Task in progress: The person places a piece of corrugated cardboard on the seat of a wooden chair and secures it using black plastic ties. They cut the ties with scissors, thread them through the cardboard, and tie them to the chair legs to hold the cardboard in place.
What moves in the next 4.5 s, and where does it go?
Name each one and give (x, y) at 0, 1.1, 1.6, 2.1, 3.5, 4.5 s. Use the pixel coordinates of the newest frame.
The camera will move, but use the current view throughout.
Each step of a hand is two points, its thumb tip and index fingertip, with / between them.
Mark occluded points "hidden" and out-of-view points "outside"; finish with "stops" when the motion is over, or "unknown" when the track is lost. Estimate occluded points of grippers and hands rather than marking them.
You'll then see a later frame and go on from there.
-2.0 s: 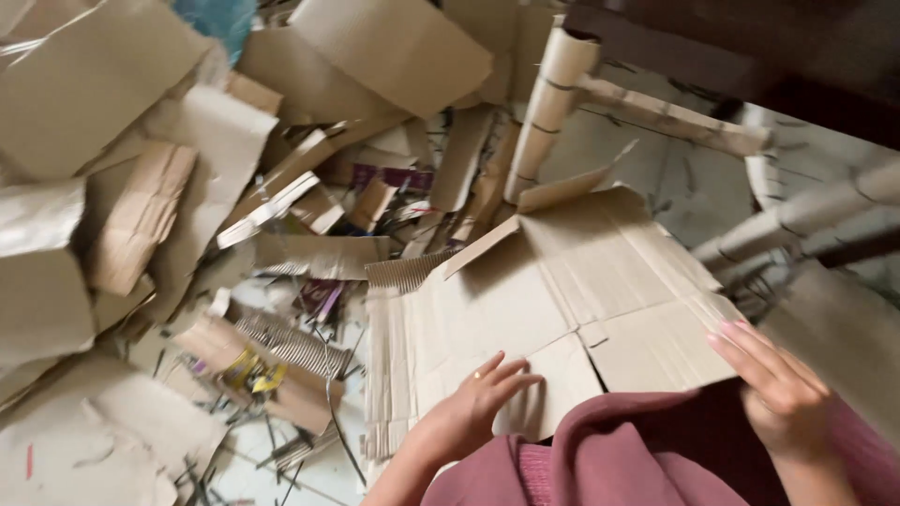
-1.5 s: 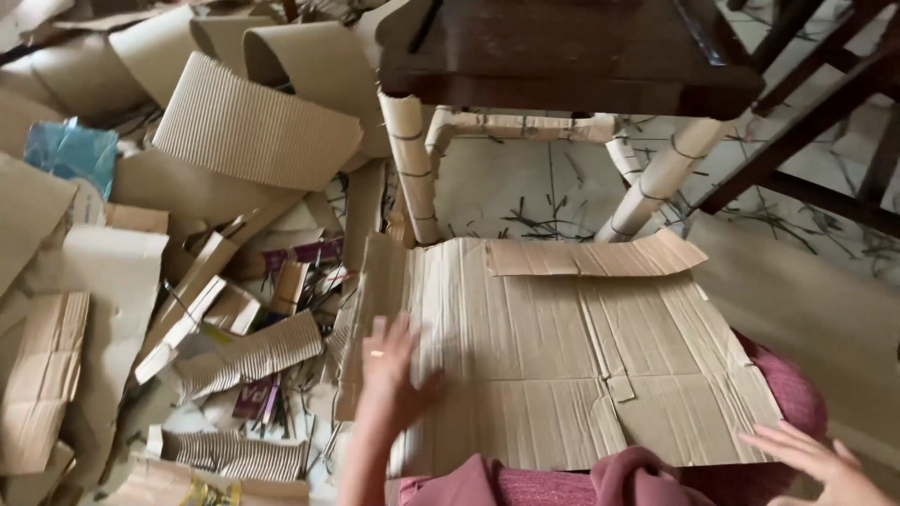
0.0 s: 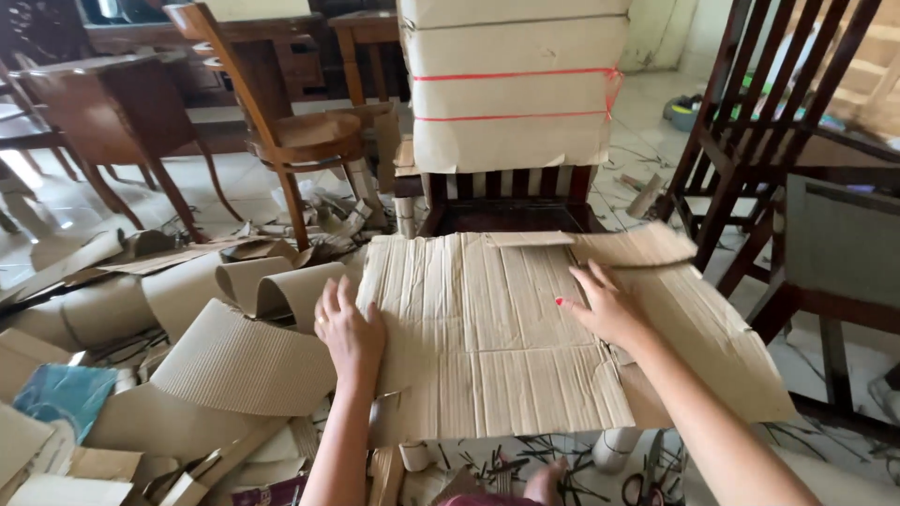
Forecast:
flattened corrugated cardboard sheet: (548, 335) (549, 347) (550, 356) (546, 314) (502, 329) (524, 266)
left hand: (371, 309)/(344, 280) (576, 268)/(543, 230) (586, 296)/(565, 254) (597, 266)/(571, 226) (526, 260)/(500, 250) (519, 288)/(511, 287)
right hand: (564, 305)/(570, 270) (566, 343)/(613, 296) (589, 275)/(616, 232) (583, 235)/(623, 241) (542, 276)/(557, 252) (589, 315)/(552, 297)

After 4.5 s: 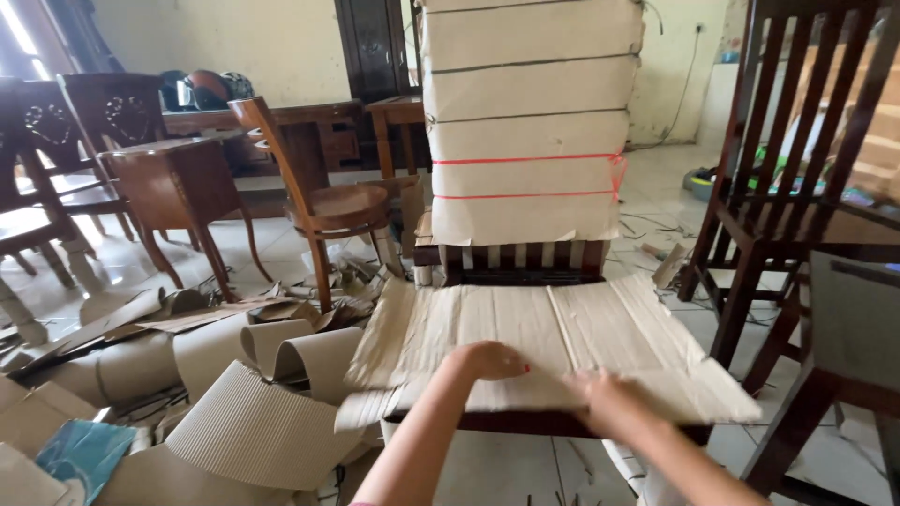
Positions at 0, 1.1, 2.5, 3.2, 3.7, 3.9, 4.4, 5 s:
left hand: (528, 367)/(522, 365) (448, 360)/(401, 350) outside outside (623, 499)/(647, 504) (670, 373)/(677, 348) (696, 377)/(669, 360) (683, 381)/(666, 373)
right hand: (602, 399)/(563, 377) (590, 352)/(648, 357) outside outside outside outside outside outside

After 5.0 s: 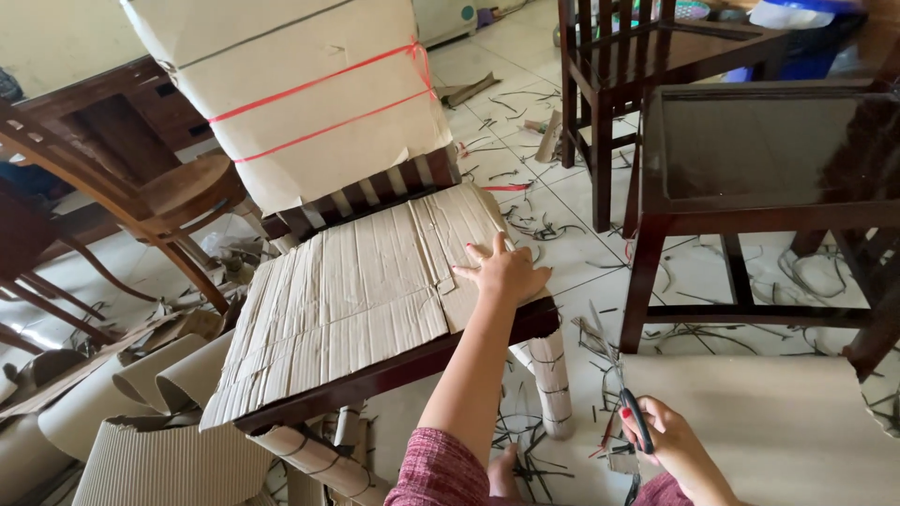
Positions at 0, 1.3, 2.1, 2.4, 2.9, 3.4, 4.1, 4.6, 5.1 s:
black-handled scissors: (624, 391) (615, 396) (591, 355) (599, 357) (600, 434) (582, 456) (619, 452) stops
left hand: (541, 274)/(530, 268) (536, 260)/(537, 260) (523, 264)/(509, 236) (540, 269)/(527, 250) (539, 276)/(524, 261) (528, 257)/(539, 247) outside outside outside
right hand: (618, 416)/(623, 428) (620, 426)/(600, 425) (589, 371)/(594, 389) (600, 375)/(605, 394) (592, 419)/(598, 455) (583, 473)/(599, 491) (798, 505)/(793, 494) outside outside

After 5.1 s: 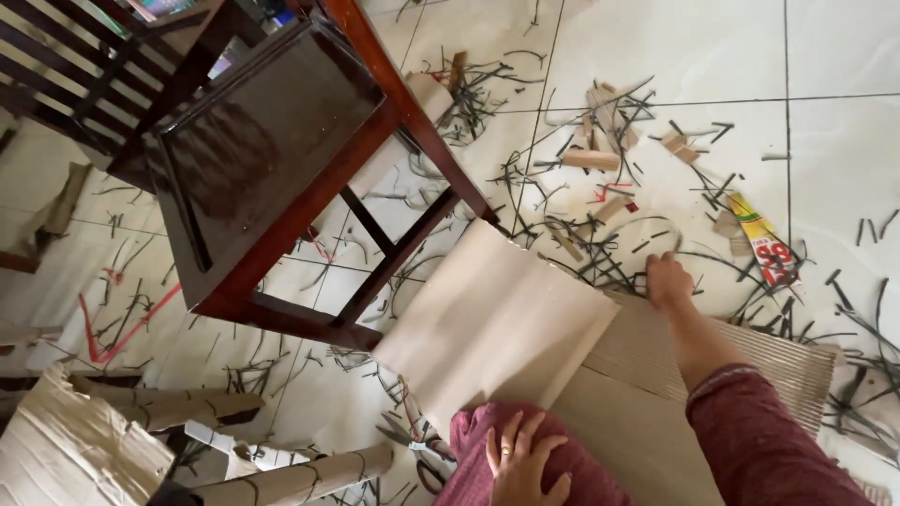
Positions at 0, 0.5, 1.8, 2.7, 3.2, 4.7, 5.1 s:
long black plastic tie: (658, 242) (615, 213) (497, 483) outside outside outside outside
left hand: (568, 481)/(564, 440) (551, 424)/(545, 393) outside outside outside outside outside
right hand: (659, 271)/(654, 268) (619, 216)/(613, 213) (494, 462)/(483, 451) outside outside outside outside

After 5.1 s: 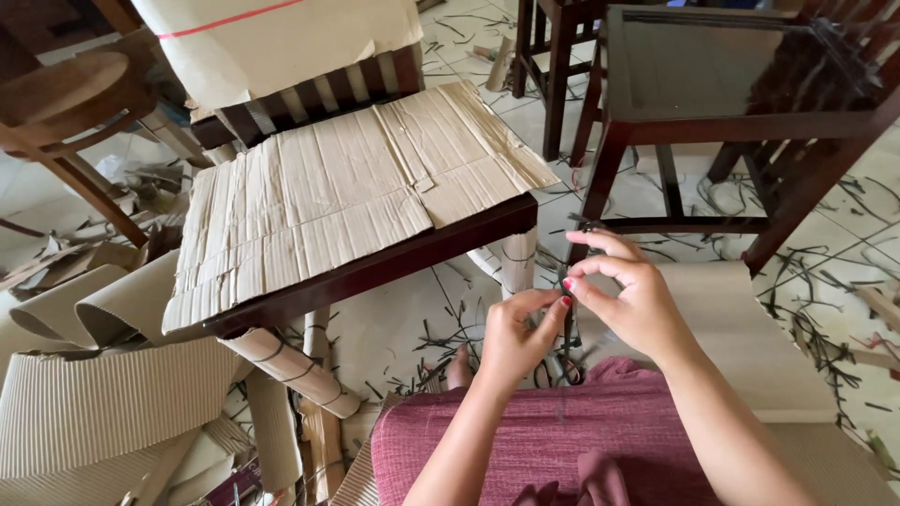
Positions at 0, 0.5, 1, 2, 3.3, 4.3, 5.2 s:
long black plastic tie: (570, 288) (573, 300) (574, 282) (551, 294) (560, 286) (583, 321) (571, 308)
left hand: (569, 301)/(568, 294) (571, 288)/(566, 284) (507, 274)/(514, 275) (477, 284)/(492, 307) (560, 304)/(566, 305) (570, 313)/(577, 311) (551, 299)/(554, 291)
right hand: (568, 282)/(569, 282) (578, 292)/(579, 293) (607, 280)/(604, 277) (611, 246)/(607, 276) (559, 312)/(565, 274) (580, 333)/(579, 330) (584, 321)/(581, 320)

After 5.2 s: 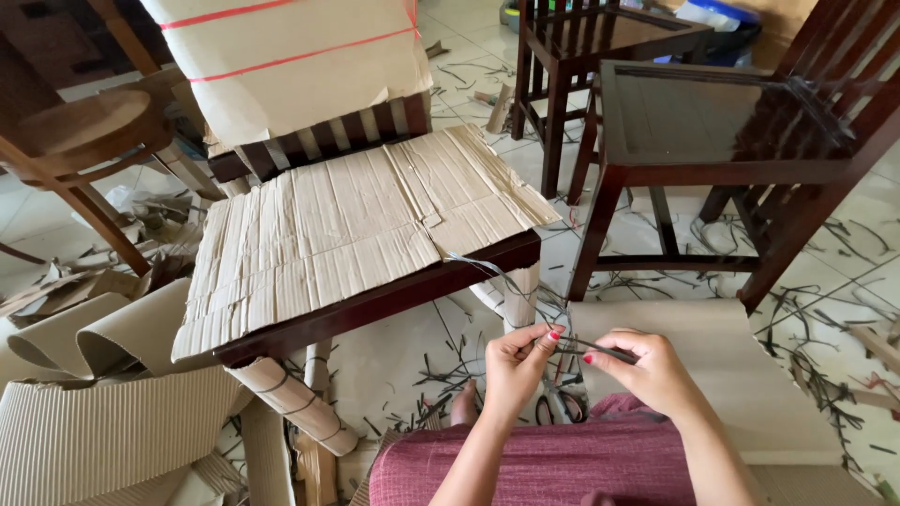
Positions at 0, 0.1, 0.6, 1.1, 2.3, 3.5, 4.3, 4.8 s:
black-handled scissors: (553, 395) (553, 395) (553, 395) (553, 395) (551, 402) (560, 402) (629, 381) (680, 391)
long black plastic tie: (577, 344) (579, 341) (582, 326) (628, 324) (513, 459) (550, 330) (613, 348) (623, 336)
left hand: (557, 335)/(560, 327) (557, 329)/(561, 325) (531, 331)/(535, 332) (521, 377)/(523, 374) (521, 395)/(524, 386) (548, 337)/(558, 344) (622, 360)/(609, 358) (591, 313)/(587, 342)
right hand: (589, 358)/(586, 356) (595, 353)/(594, 352) (654, 326)/(648, 318) (662, 291)/(659, 286) (554, 430)/(562, 430) (558, 424)/(565, 424) (629, 389)/(641, 392) (659, 431)/(655, 433)

